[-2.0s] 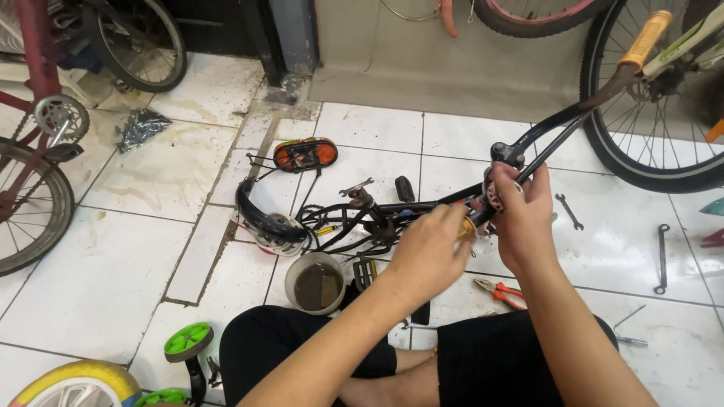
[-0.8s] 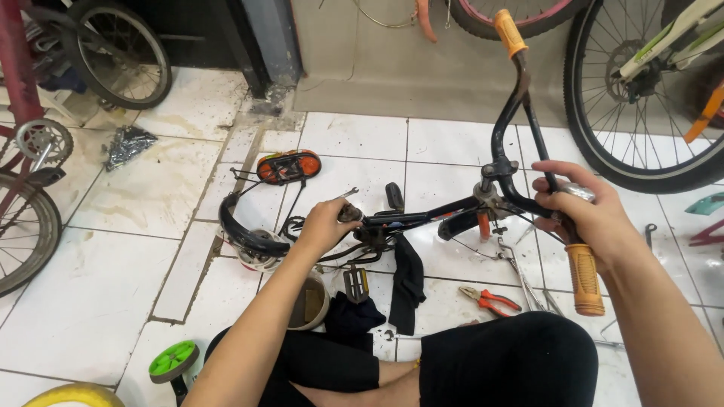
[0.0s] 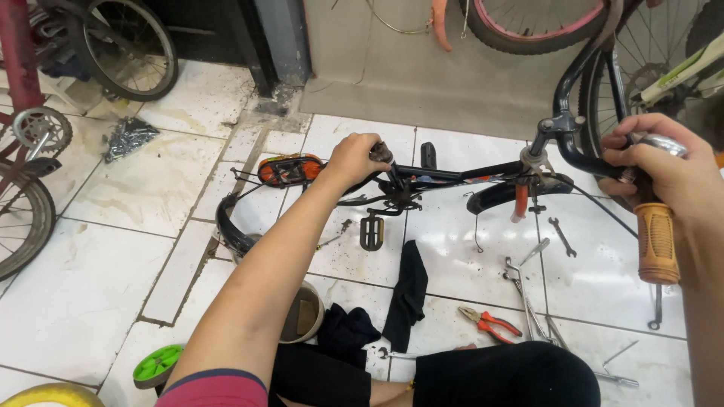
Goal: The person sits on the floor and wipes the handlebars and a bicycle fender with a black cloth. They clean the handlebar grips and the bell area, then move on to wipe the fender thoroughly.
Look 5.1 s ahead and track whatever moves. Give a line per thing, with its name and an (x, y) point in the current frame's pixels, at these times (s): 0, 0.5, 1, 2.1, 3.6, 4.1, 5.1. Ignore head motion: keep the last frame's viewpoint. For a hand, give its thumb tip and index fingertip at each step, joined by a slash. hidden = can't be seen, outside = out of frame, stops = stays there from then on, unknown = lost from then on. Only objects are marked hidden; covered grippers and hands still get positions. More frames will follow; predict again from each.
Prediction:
small black bicycle frame with handlebars: (469, 176) (459, 163) (450, 163) (449, 170) (449, 177) stops
black curved bicycle fender: (230, 234) (230, 234) (230, 234) (230, 234) (230, 234) (230, 238) (230, 288)
left hand: (385, 171)/(378, 156) (378, 157)/(372, 144) (375, 159)/(370, 144) (372, 164)/(365, 137) (228, 282)/(226, 277) (251, 241)/(225, 242) (239, 346)/(239, 296)
right hand: (617, 154)/(619, 137) (567, 135)/(569, 115) (542, 128)/(542, 114) (567, 126)/(556, 119) (368, 322)/(365, 294) (380, 343)/(390, 312) (373, 327)/(376, 306)

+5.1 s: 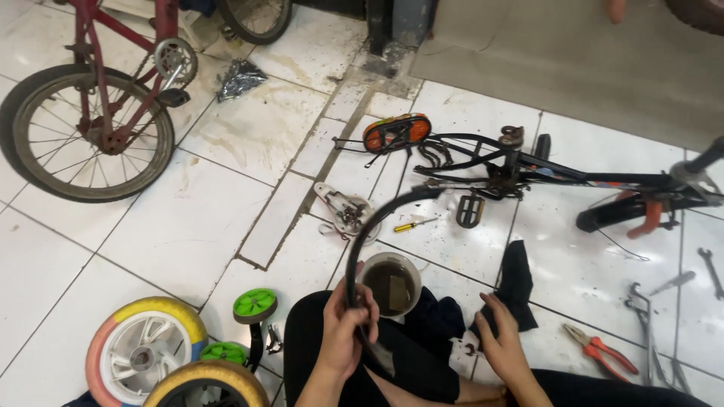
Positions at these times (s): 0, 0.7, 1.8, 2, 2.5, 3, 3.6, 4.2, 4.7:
black curved bicycle fender: (355, 254) (501, 310) (542, 295) (527, 303) (561, 294) (524, 331) (536, 314) (541, 308) (538, 315)
long black wiping cloth: (512, 288) (512, 288) (529, 326) (575, 300) (546, 336) (557, 305) (550, 305) (642, 274) (603, 289)
left hand: (364, 314)/(361, 264) (525, 394)/(532, 343) (537, 358)/(553, 386) (533, 347)/(558, 341) (550, 381)/(558, 399) (540, 365)/(546, 336) (548, 359)/(545, 317) (539, 360)/(544, 311) (540, 361)/(549, 310)
right hand: (478, 319)/(481, 298) (586, 291)/(546, 282) (557, 333)/(565, 319) (587, 314)/(594, 322) (573, 347)/(591, 350) (565, 325)/(588, 299) (563, 334)/(562, 310) (658, 300)/(672, 280) (617, 308)/(621, 300)

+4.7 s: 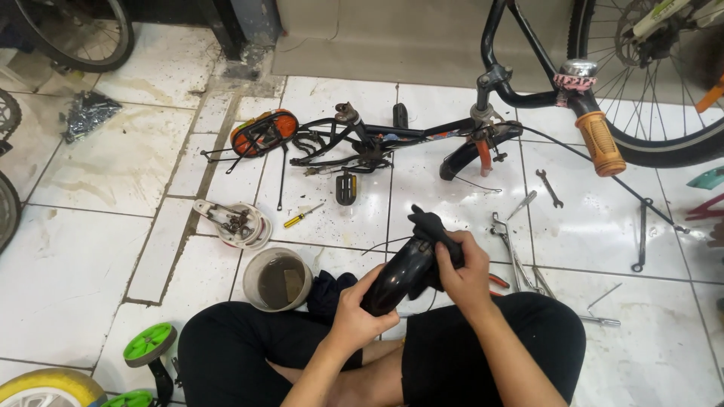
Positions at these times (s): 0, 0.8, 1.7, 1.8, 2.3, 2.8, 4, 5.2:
black curved bicycle fender: (400, 274) (397, 280) (370, 248) (352, 236) (364, 257) (370, 257) (403, 244) (361, 256)
long black wiping cloth: (434, 235) (414, 234) (406, 247) (394, 253) (410, 257) (433, 248) (412, 301) (387, 268)
left hand: (391, 313)/(388, 265) (392, 311)/(391, 266) (385, 242)/(396, 231) (353, 225)/(360, 213) (294, 229)/(320, 228) (286, 225)/(307, 226) (405, 280)/(358, 259) (390, 253)/(361, 212)
right hand: (439, 248)/(442, 240) (427, 251)/(415, 232) (404, 266)/(399, 248) (403, 280)/(394, 270) (423, 264)/(417, 248) (430, 265)/(435, 240) (421, 277)/(427, 255) (395, 285)/(400, 207)

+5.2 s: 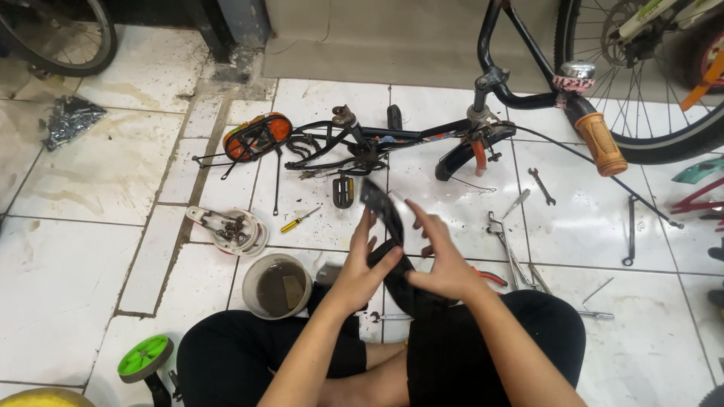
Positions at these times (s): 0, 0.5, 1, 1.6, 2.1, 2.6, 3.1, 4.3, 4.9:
black curved bicycle fender: (396, 251) (341, 149) (341, 149) (428, 191) (440, 244) (388, 242) (373, 244) (381, 210) (372, 218)
long black wiping cloth: (430, 305) (430, 305) (430, 305) (430, 305) (430, 305) (430, 305) (432, 279) (391, 259) (398, 270)
left hand: (403, 246)/(370, 206) (331, 315)/(332, 300) (369, 254)/(358, 214) (377, 242)/(374, 216) (377, 269)/(392, 267) (366, 251)/(395, 282) (353, 264)/(364, 251) (357, 229)/(366, 215) (350, 227)/(357, 218)
right hand: (407, 278)/(409, 200) (423, 201)/(411, 138) (471, 228)/(440, 167) (494, 266)/(468, 183) (459, 252)/(452, 213) (435, 250)/(430, 238) (458, 264)/(445, 257) (394, 301)/(384, 301) (410, 280)/(403, 262)

